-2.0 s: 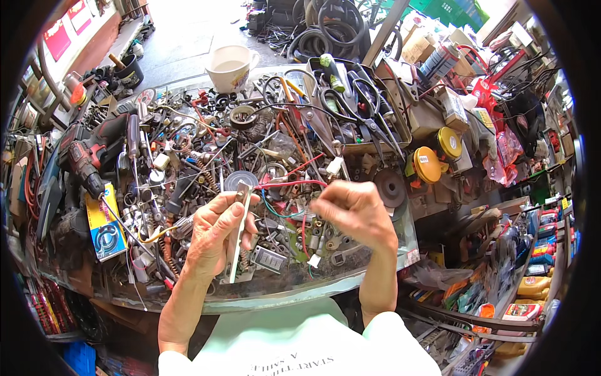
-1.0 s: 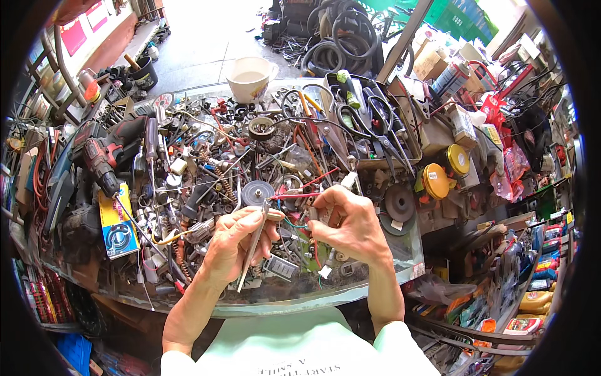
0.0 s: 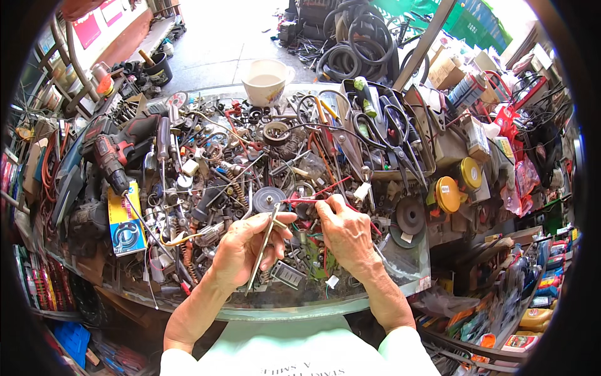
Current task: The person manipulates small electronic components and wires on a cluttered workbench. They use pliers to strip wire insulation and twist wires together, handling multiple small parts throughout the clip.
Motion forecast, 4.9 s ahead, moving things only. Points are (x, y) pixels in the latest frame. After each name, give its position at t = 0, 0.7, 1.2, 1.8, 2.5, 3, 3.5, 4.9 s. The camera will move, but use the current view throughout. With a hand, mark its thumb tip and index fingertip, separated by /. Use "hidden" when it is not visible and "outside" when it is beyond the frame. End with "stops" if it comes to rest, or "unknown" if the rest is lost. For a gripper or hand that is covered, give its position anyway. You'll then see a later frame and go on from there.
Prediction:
long slotted metal bracket: (263, 249) (262, 249) (266, 247) (266, 250) (265, 256) (271, 265) (276, 255) (242, 248)
short metal sleeve: (280, 224) (280, 222) (284, 223) (286, 226) hidden hidden hidden (264, 218)
left hand: (262, 215)/(290, 216) (260, 215)/(286, 206) (270, 215)/(287, 207) (272, 218)/(289, 215) (275, 221)/(287, 221) (290, 240)/(289, 218) (291, 237)/(284, 206) (260, 222)/(269, 213)
right hand: (325, 219)/(321, 208) (317, 223)/(319, 214) (322, 188)/(319, 181) (321, 188)/(320, 176) (346, 177)/(328, 174) (290, 236)/(295, 222) (315, 229)/(325, 220) (305, 231)/(295, 194)

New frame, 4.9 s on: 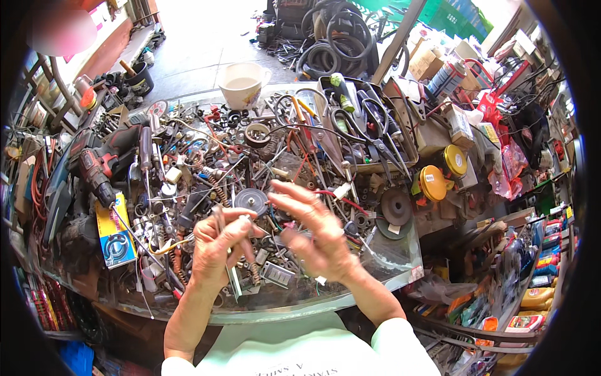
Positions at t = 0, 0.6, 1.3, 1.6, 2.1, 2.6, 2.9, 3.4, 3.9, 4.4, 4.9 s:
short metal sleeve: (247, 220) (263, 222) (266, 230) (264, 227) (254, 228) (250, 221) (251, 220) (251, 218) (256, 222) (271, 231) (263, 242)
long metal spacer tube: hidden hidden hidden hidden hidden hidden hidden (316, 234) (305, 235) (302, 213) (312, 203)
left hand: (243, 224)/(252, 215) (254, 224)/(268, 212) (267, 237)/(272, 221) (262, 231)/(270, 220) (241, 217)/(260, 234) (238, 215)/(256, 226) (239, 214)/(255, 225) (239, 214)/(255, 221) (248, 221)/(262, 216) (261, 232)/(274, 225) (259, 230)/(268, 233)
right hand: (288, 230)/(275, 194) (308, 229)/(302, 220) (279, 239)/(276, 227) (277, 232)/(274, 222) (318, 189)/(320, 189) (289, 226)/(292, 214) (292, 242)/(284, 225) (313, 241)/(309, 231) (309, 241)/(313, 226) (309, 211)/(298, 183) (323, 201)/(312, 186)

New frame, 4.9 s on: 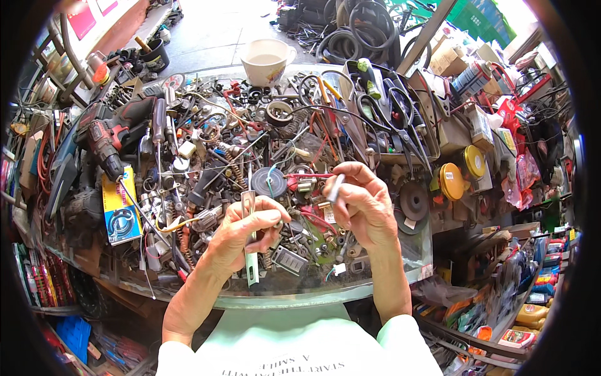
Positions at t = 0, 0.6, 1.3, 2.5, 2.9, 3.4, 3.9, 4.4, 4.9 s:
long slotted metal bracket: (250, 239) (244, 237) (244, 233) (282, 232) (258, 237) (220, 244) (225, 213) (229, 185) (225, 188)
long metal spacer tube: (334, 188) (277, 205) (259, 202) (299, 234) (300, 224) (289, 211) (279, 215) (281, 213) (273, 240)
left hand: (275, 212)/(285, 216) (260, 201)/(274, 204) (253, 193)/(264, 190) (304, 245)/(301, 233) (311, 231)/(304, 219) (244, 196)/(263, 200) (249, 228)/(235, 206) (250, 187)/(237, 160) (224, 191)/(220, 184)
right hand: (346, 187)/(335, 170) (297, 226)/(297, 216) (294, 241)/(296, 230) (394, 218)/(400, 218) (361, 192)/(366, 186) (296, 196)/(301, 193) (296, 202)/(301, 203) (293, 207)/(301, 205) (272, 234)/(265, 228)

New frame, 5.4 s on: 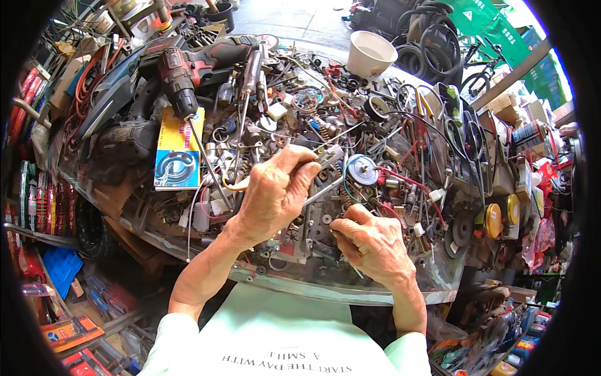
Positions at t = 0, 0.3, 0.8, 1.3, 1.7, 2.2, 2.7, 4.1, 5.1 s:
long slotted metal bracket: (315, 164) (304, 156) (296, 170) (295, 164) (291, 169) (291, 170) (289, 173) (291, 206) (283, 177)
long metal spacer tube: hidden hidden hidden hidden hidden hidden hidden (307, 165) (342, 212)
left hand: (313, 168)/(310, 162) (302, 152)/(297, 150) (277, 137)/(275, 139) (275, 132)/(271, 134) (275, 133)/(272, 134) (276, 135)/(273, 138) (275, 136)/(272, 138) (299, 165)/(308, 157) (342, 219)/(341, 203)
right hand: (339, 236)/(338, 229) (333, 233)/(333, 217) (331, 240)/(323, 217) (304, 218)/(295, 201) (302, 215)/(299, 205) (270, 237)/(267, 223) (267, 235)/(269, 227) (351, 191)/(361, 180) (350, 211)/(349, 211)

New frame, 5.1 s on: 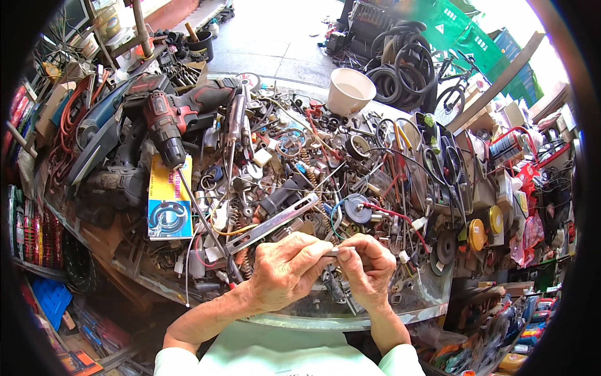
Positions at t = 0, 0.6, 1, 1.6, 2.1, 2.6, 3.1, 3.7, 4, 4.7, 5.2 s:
long slotted metal bracket: (272, 224) (272, 224) (272, 224) (272, 224) (272, 224) (272, 224) (272, 224) (272, 224) (272, 224) (290, 215) (294, 190)
long metal spacer tube: (331, 253) (331, 250) (332, 250) (338, 249) (332, 252) (330, 251) (332, 251) (329, 251) (326, 255) (370, 243) (390, 238)
left hand: (331, 259)/(330, 246) (330, 259)/(333, 237) (331, 258)/(332, 237) (332, 259)/(334, 239) (329, 259)/(331, 239) (331, 260)/(332, 240) (330, 259)/(334, 243) (325, 249)/(335, 235) (320, 248)/(331, 231) (280, 225)/(284, 207) (278, 208)/(283, 187)
right hand: (338, 252)/(337, 251) (345, 247)/(343, 244) (349, 246)/(345, 245) (346, 246)/(343, 246) (341, 249)/(338, 246) (338, 252)/(335, 249) (340, 251)/(335, 249) (338, 252)/(334, 248) (331, 255)/(326, 250) (376, 239)/(374, 239) (399, 236)/(397, 234)

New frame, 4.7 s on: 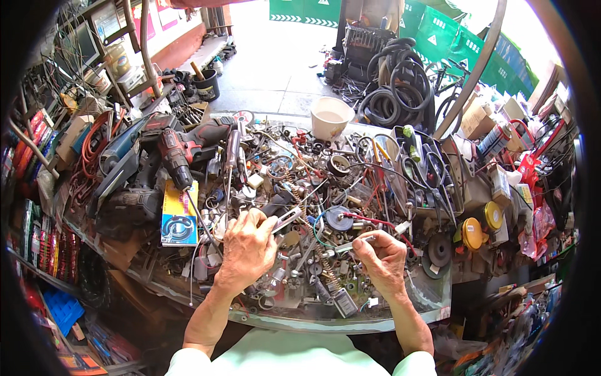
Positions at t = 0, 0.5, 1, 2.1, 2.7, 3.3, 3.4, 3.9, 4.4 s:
long slotted metal bracket: (277, 226) (270, 201) (365, 211) (359, 230) stops
long metal spacer tube: (349, 246) (371, 242) (374, 248) (361, 258) (356, 261) (347, 280) (344, 282) (350, 277) (344, 277)
long rusty coil spring: (300, 196) (300, 196) (300, 196) (300, 196) (299, 221) (357, 186) (368, 226) (365, 233) (365, 233)
left hand: (271, 237)/(273, 221) (264, 218)/(266, 201) (363, 224)/(359, 209) (239, 197)/(247, 181) (280, 194)/(270, 199) (364, 177)/(356, 179) (370, 185)/(362, 188) (332, 204)/(327, 195) (316, 242)/(315, 232)
right hand: (354, 243)/(353, 243) (378, 239)/(377, 239) (381, 244)/(380, 245) (365, 255)/(366, 253) (356, 260)/(360, 260) (351, 277)/(358, 273) (350, 280)/(356, 276) (352, 273)/(361, 269) (343, 277)/(351, 272)

